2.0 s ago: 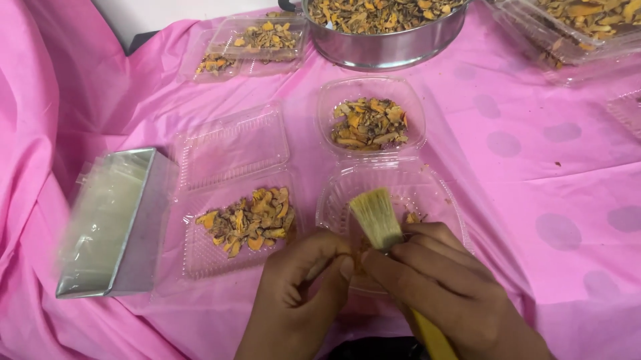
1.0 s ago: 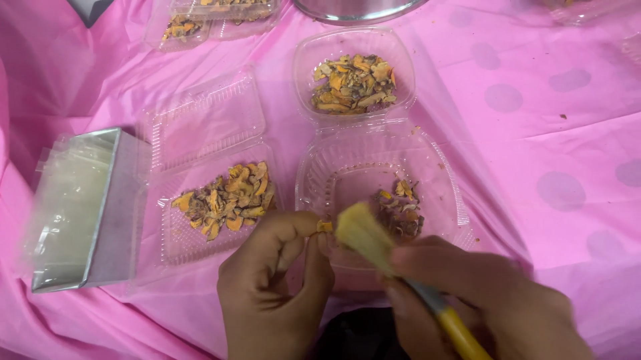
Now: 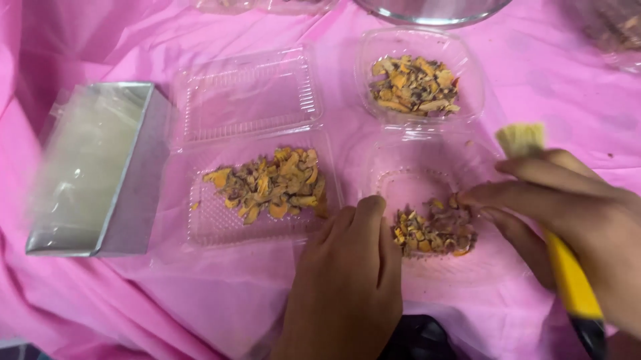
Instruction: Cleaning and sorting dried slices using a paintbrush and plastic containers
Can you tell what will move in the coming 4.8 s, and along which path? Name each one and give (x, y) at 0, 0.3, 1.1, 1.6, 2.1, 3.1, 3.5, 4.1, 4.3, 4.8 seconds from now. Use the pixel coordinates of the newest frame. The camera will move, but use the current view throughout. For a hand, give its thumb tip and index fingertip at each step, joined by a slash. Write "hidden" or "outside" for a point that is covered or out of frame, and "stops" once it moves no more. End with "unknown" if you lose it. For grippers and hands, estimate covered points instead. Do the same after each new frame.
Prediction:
yellow-handled paintbrush: (561, 255) (491, 208) (568, 262) (537, 290) (506, 332) (546, 326) outside outside outside (493, 221)
small dried orange slice: hidden hidden (469, 221) (433, 243) (438, 248) (447, 259) (429, 249) hidden hidden hidden
left hand: (382, 232)/(386, 234) (376, 240)/(379, 224) (388, 232)/(393, 224) (421, 252)/(439, 249) (401, 249)/(415, 246) (436, 270)/(445, 260) (414, 262)/(420, 269) (327, 229)/(330, 234) (252, 197)/(249, 195) (366, 236)/(376, 236)
right hand: (480, 209)/(464, 191) (454, 209)/(445, 202) (473, 236)/(469, 224) (447, 249)/(453, 247) (454, 305)/(455, 258) (473, 278)/(470, 256) (489, 301)/(483, 262) (592, 274)/(598, 247) (573, 226)/(536, 222) (470, 210)/(475, 227)

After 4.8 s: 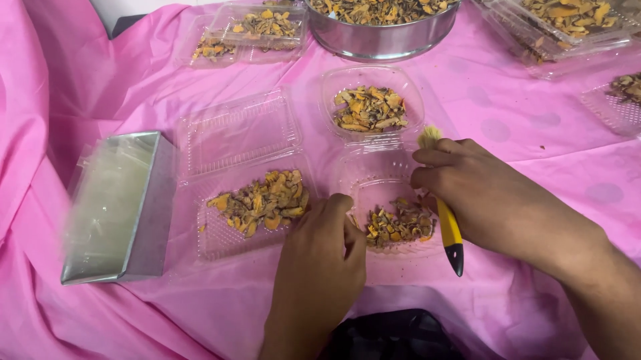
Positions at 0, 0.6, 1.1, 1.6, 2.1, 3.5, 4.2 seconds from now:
yellow-handled paintbrush: (444, 207) (447, 215) (486, 227) (455, 250) (480, 289) (470, 254) (432, 291)
small dried orange slice: hidden hidden (418, 208) (376, 223) (357, 219) (408, 225) (377, 215)
left hand: (344, 230)/(351, 228) (356, 221)/(358, 226) (382, 227)/(385, 223) (376, 233)/(371, 241) (352, 230)/(352, 237) (388, 245)/(389, 247) (374, 229)/(378, 239)
right hand: (426, 201)/(431, 214) (414, 207)/(421, 218) (419, 214)/(416, 217) (391, 232)/(374, 220) (428, 265)/(427, 242) (422, 234)/(418, 233) (403, 273)/(396, 258)

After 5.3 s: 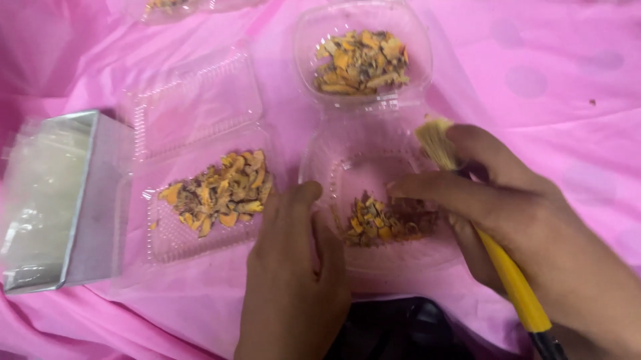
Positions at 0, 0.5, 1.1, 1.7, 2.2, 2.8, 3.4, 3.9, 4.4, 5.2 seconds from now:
yellow-handled paintbrush: (491, 250) (430, 223) (516, 246) (474, 294) (464, 299) (465, 294) (467, 303) (483, 289) (473, 315) (599, 267)
small dried orange slice: hidden hidden (408, 214) (373, 212) hidden hidden (373, 237) (386, 249) (349, 226) hidden
left hand: (321, 222)/(325, 193) (323, 223)/(328, 192) (390, 228)/(402, 210) (364, 237)/(379, 239) (353, 237)/(361, 239) (356, 244)/(362, 240) (355, 261)/(359, 269) (373, 257)/(388, 257) (345, 233)/(342, 252) (250, 223)/(250, 216)
right hand: (441, 198)/(400, 185) (412, 206)/(415, 208) (435, 208)/(440, 195) (417, 321)/(394, 274) (429, 281)/(420, 251) (433, 266)/(439, 231) (399, 240)/(397, 217) (409, 259)/(394, 234) (418, 297)/(411, 263) (494, 221)/(470, 204)

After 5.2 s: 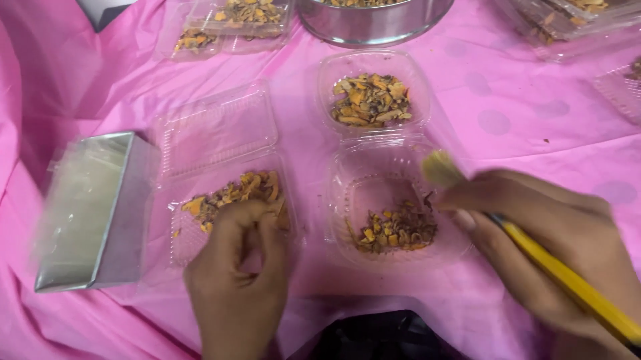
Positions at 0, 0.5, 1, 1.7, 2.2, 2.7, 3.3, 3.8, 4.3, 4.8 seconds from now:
yellow-handled paintbrush: (531, 248) (419, 246) (423, 239) (443, 241) (481, 270) (447, 248) (434, 258) (464, 300) (448, 258) (420, 281)
thin dried orange slice: hidden hidden hidden (368, 223) hidden hidden (349, 228) (316, 210) (319, 220) (323, 232)
left hand: (270, 224)/(271, 217) (351, 228)/(337, 192) (337, 234)/(321, 193) (355, 239)/(367, 234) (345, 225)/(353, 227) (336, 233)/(338, 245) (348, 240)/(359, 244) (329, 227)/(326, 247) (334, 252)/(325, 264) (327, 250)/(316, 274)
right hand: (460, 218)/(444, 206) (377, 237)/(369, 241) (372, 232)/(375, 239) (376, 231)/(382, 240) (412, 261)/(400, 222) (396, 252)/(380, 218) (371, 231)/(362, 232) (396, 288)/(392, 245) (376, 245)/(364, 206) (366, 266)/(347, 238)

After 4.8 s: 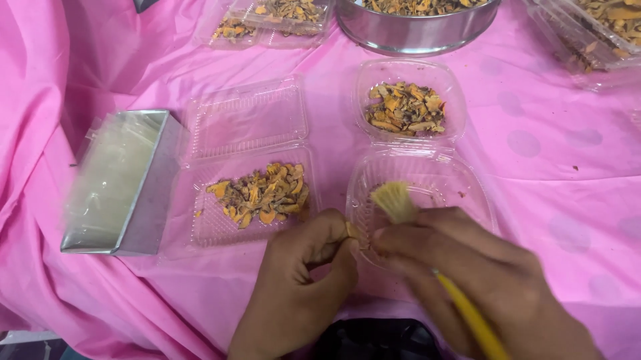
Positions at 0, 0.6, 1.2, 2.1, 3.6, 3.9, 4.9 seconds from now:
yellow-handled paintbrush: (451, 290) (468, 273) (502, 304) (463, 288) (473, 241) (440, 238) (450, 249)
thin dried orange slice: (352, 231) (380, 240) (383, 236) (385, 254) hidden hidden hidden
left hand: (353, 249)/(341, 271) (365, 248)/(380, 243) (360, 255)/(376, 251) (382, 269)/(388, 247) (360, 220)/(368, 219) (360, 236)/(371, 217) (368, 215)/(371, 220)
right hand: (396, 269)/(380, 240) (402, 242)/(402, 238) (446, 275)/(443, 256) (399, 258)/(397, 249) (445, 225)/(404, 203) (398, 228)/(390, 219) (424, 215)/(416, 233)

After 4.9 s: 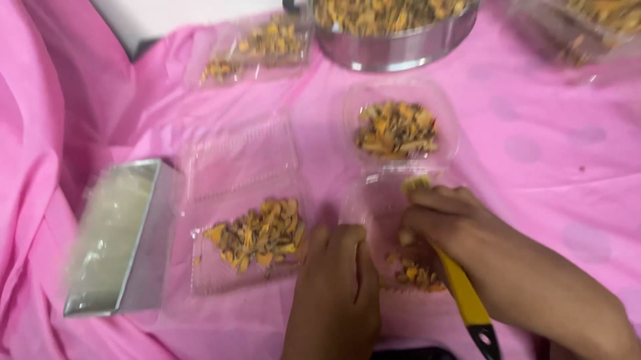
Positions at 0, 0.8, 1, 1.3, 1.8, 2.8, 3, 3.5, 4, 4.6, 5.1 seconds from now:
yellow-handled paintbrush: (454, 275) (482, 337) (552, 326) (517, 306) (472, 309) (484, 339) (457, 338) (512, 273) (460, 275) (509, 269) outside
small dried orange slice: hidden hidden (373, 248) (375, 249) (392, 263) (368, 253) (359, 244) hidden hidden hidden hidden
small dried orange slice: hidden hidden hidden hidden hidden hidden hidden hidden hidden (408, 262) (375, 263)
left hand: (362, 246)/(367, 250) (373, 259)/(383, 251) (367, 258)/(374, 253) (370, 262)/(378, 257) (380, 275)/(386, 273) (364, 269)/(364, 274) (351, 261)/(358, 258) (237, 228)/(231, 218) (356, 260)/(365, 227) (397, 278)/(408, 268) (376, 281)/(369, 285)
right hand: (421, 240)/(416, 260) (418, 301)/(405, 258) (440, 296)/(424, 258) (444, 284)/(428, 256) (409, 284)/(406, 258) (440, 321)/(442, 299) (428, 321)/(418, 298) (450, 256)/(423, 257) (446, 268)/(402, 274) (415, 265)/(413, 261) (430, 334)/(423, 297)

